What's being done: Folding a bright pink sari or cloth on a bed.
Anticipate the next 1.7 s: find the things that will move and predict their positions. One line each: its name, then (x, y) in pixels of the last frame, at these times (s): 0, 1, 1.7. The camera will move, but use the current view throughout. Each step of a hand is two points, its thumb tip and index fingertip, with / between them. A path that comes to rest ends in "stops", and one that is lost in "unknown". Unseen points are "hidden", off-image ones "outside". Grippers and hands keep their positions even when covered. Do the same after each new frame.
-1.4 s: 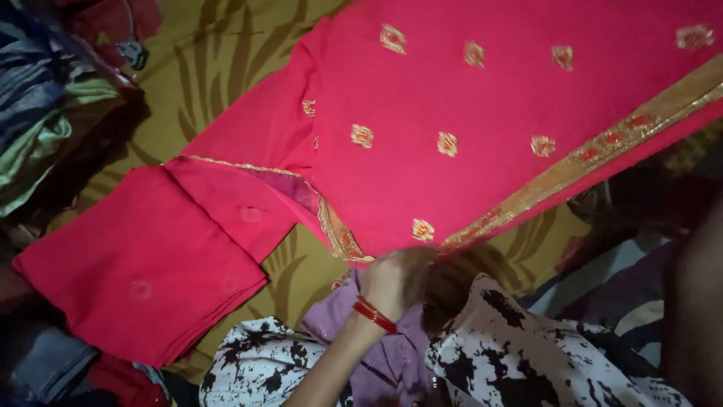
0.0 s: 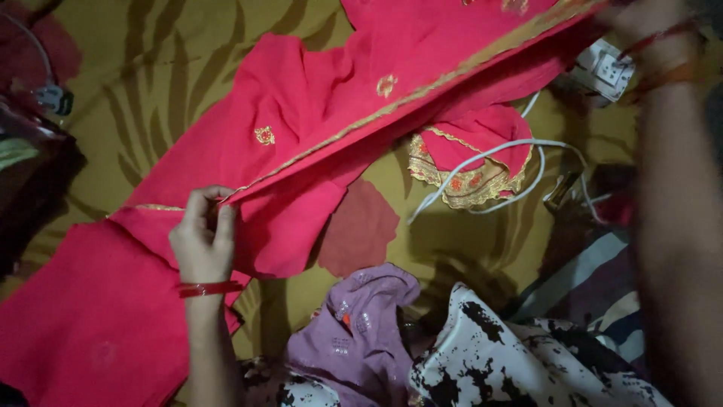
left hand: (224, 202)/(223, 193) (211, 187)/(206, 181) (233, 184)/(235, 172)
right hand: (580, 21)/outside (407, 96)/(407, 80) (480, 26)/(471, 8)

